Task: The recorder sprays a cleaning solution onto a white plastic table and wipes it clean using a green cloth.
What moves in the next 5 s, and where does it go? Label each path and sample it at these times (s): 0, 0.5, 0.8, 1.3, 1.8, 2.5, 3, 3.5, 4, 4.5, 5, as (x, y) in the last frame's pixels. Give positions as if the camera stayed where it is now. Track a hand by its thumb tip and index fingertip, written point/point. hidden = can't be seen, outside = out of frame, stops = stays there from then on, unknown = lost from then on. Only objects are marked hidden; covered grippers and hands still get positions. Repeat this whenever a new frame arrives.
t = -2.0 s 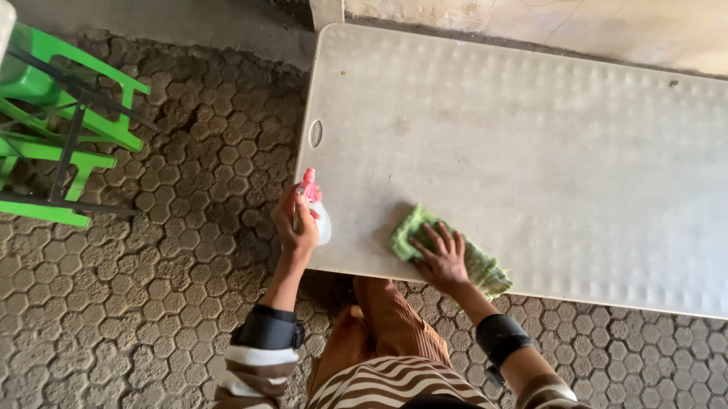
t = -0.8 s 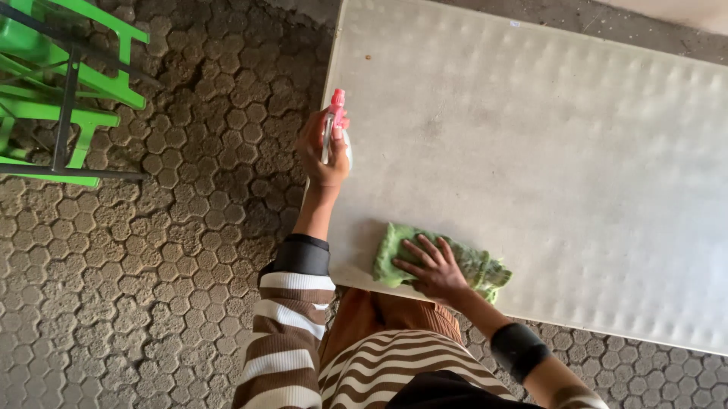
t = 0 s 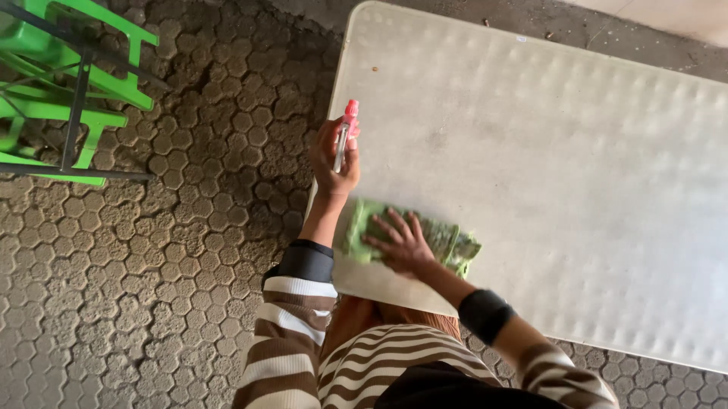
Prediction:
spray bottle with pink nozzle: (346, 135) (352, 127) (353, 127) (352, 114) (355, 111) (352, 116) (351, 120) (350, 116) (356, 132) (326, 204) (310, 301)
green cloth: (409, 239) (486, 211) (462, 163) (467, 218) (500, 90) (441, 193) (462, 103) (453, 111) (412, 225) (469, 252) (390, 267)
left hand: (351, 136)/(348, 117) (355, 131)/(355, 109) (355, 128)/(356, 111) (352, 113)/(354, 99) (358, 109)/(357, 97) (354, 116)/(353, 101) (352, 120)/(350, 106) (354, 119)/(347, 103) (369, 132)/(359, 119) (336, 202)/(331, 180) (310, 290)/(316, 266)
right hand: (375, 262)/(362, 236) (455, 214)/(451, 189) (427, 166)/(425, 138) (435, 235)/(424, 208) (470, 87)/(473, 61) (405, 215)/(401, 184) (431, 107)/(429, 80) (421, 115)/(422, 87) (377, 241)/(369, 216) (432, 256)/(429, 232) (359, 283)/(345, 259)

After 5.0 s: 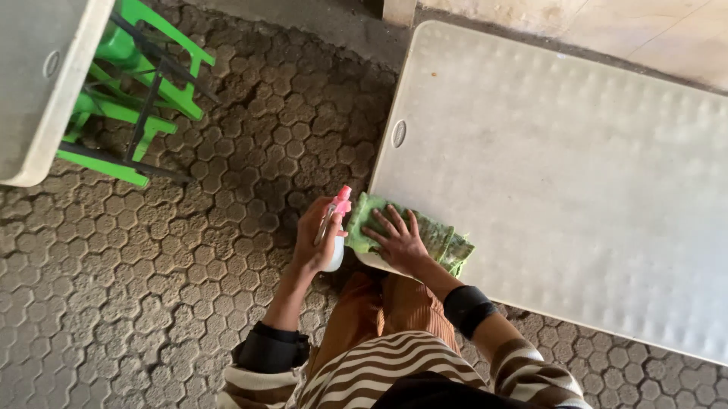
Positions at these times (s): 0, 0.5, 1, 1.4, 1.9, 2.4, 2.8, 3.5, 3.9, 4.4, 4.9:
spray bottle with pink nozzle: (336, 227) (333, 292) (340, 279) (334, 263) (346, 205) (354, 173) (350, 176) (343, 161) (340, 150) (340, 145) (352, 139)
green cloth: (407, 235) (495, 268) (494, 273) (488, 271) (475, 230) (461, 176) (426, 241) (420, 169) (404, 234) (425, 159) (407, 260)
left hand: (337, 212)/(343, 199) (351, 252)/(348, 267) (346, 241)/(356, 228) (342, 227)/(351, 234) (349, 186)/(360, 178) (348, 162)/(366, 161) (344, 156)/(364, 157) (334, 147)/(354, 148) (332, 141)/(350, 140) (336, 137)/(351, 136) (346, 132)/(359, 129)
right hand: (377, 250)/(365, 224) (463, 260)/(465, 236) (463, 262)/(466, 239) (457, 263)/(460, 240) (445, 221)/(448, 199) (431, 173)/(434, 149) (394, 252)/(388, 226) (387, 172)/(386, 148) (377, 254)/(364, 227) (398, 161)/(397, 138) (382, 284)/(365, 257)

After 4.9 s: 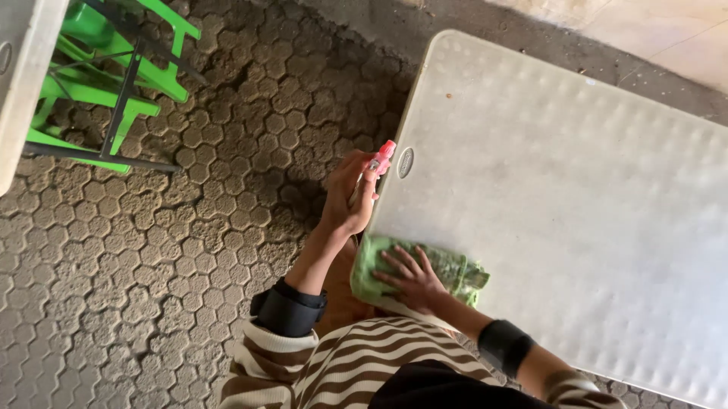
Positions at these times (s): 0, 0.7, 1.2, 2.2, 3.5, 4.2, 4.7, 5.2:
spray bottle with pink nozzle: (377, 173) (380, 174) (392, 168) (400, 167) (403, 169) (400, 175) (406, 167) (406, 173)
green cloth: (417, 276) (474, 158) (458, 211) (505, 106) (492, 96) (446, 169) (479, 92) (449, 148)
left hand: (370, 167)/(384, 158) (383, 171)/(392, 159) (394, 170)/(401, 150) (408, 179)/(413, 157) (413, 182)/(415, 152) (408, 185)/(415, 160) (420, 181)/(423, 151) (415, 186)/(422, 159)
right hand: (390, 300)/(373, 272) (441, 154)/(446, 127) (428, 217)/(422, 191) (480, 95)/(488, 71) (467, 86)/(476, 62) (419, 176)/(409, 149) (451, 83)/(460, 58) (419, 145)/(425, 118)

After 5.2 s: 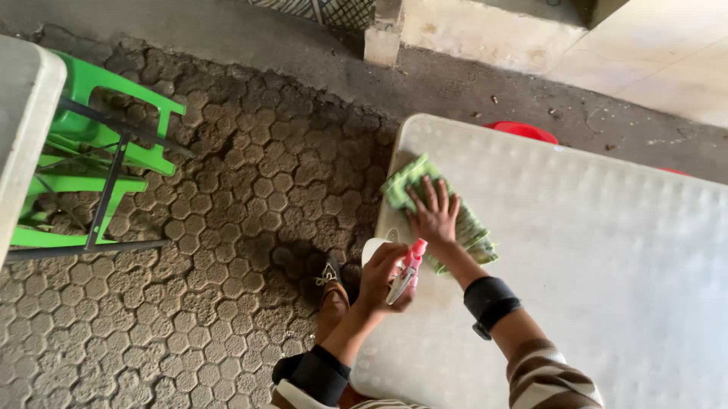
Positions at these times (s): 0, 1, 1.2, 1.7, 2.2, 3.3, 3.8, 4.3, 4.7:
green cloth: (438, 212) (436, 149) (475, 158) (470, 213) (469, 226) (439, 245) (454, 165) (450, 190) (433, 245)
right hand: (407, 211)/(411, 184) (407, 146)/(409, 121) (449, 144)/(458, 121) (443, 206)/(451, 180) (435, 234)/(431, 206) (406, 250)/(404, 223) (422, 165)/(427, 138) (420, 184)/(428, 158) (405, 252)/(399, 221)

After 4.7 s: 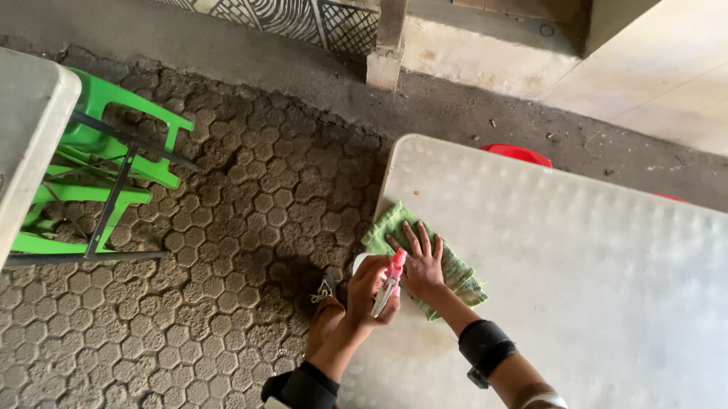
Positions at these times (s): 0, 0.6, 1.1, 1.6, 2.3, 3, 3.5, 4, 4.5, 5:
spray bottle with pink nozzle: (381, 275) (388, 273) (386, 260) (395, 230) (399, 224) (397, 220) (400, 220) (400, 218) (404, 220) (405, 226)
green cloth: (423, 258) (435, 166) (436, 219) (458, 261) (492, 188) (459, 276) (473, 179) (447, 205) (494, 239) (452, 265)
left hand: (389, 285)/(394, 261) (403, 285)/(402, 257) (392, 266)/(395, 249) (392, 235)/(402, 214) (391, 228)/(405, 207) (394, 225)/(401, 204) (395, 226)/(405, 204) (396, 222)/(403, 200) (399, 227)/(406, 206) (401, 231)/(408, 212)
right hand: (395, 264)/(389, 233) (405, 164)/(407, 138) (406, 217)/(410, 191) (426, 262)/(426, 237) (466, 175)/(476, 152) (423, 278)/(424, 250) (442, 173)/(446, 150) (415, 207)/(413, 181) (461, 236)/(461, 211) (415, 268)/(414, 243)

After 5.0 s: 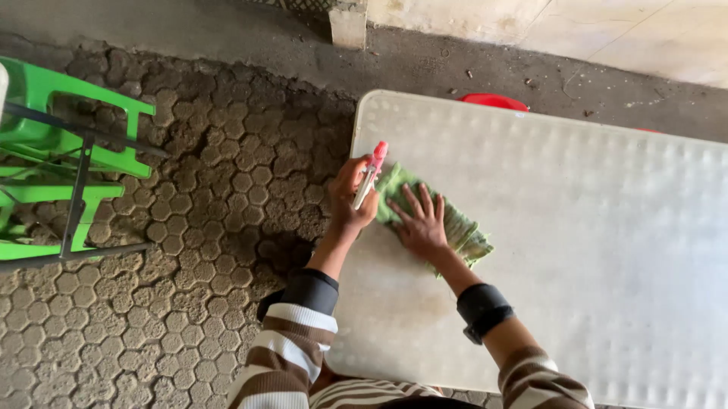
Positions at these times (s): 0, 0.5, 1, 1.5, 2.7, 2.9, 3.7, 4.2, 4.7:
spray bottle with pink nozzle: (370, 174) (371, 177) (368, 182) (367, 186) (362, 195) (359, 196) (360, 200) (356, 205) (351, 204)
green cloth: (430, 216) (468, 250) (415, 255) (455, 285) (446, 296) (423, 272) (459, 320) (427, 257) (486, 299)
left hand: (367, 180)/(370, 158) (370, 186)/(371, 163) (365, 190)/(367, 167) (366, 194)/(365, 172) (360, 206)/(362, 185) (355, 206)/(358, 185) (358, 201)/(363, 188) (349, 208)/(359, 191) (347, 207)/(355, 194)
right hand: (394, 224)/(389, 198) (436, 252)/(433, 227) (379, 265)/(375, 237) (423, 293)/(414, 269) (412, 292)/(413, 267) (394, 262)/(399, 238) (421, 316)/(424, 291) (388, 264)/(388, 235) (446, 318)/(440, 289)

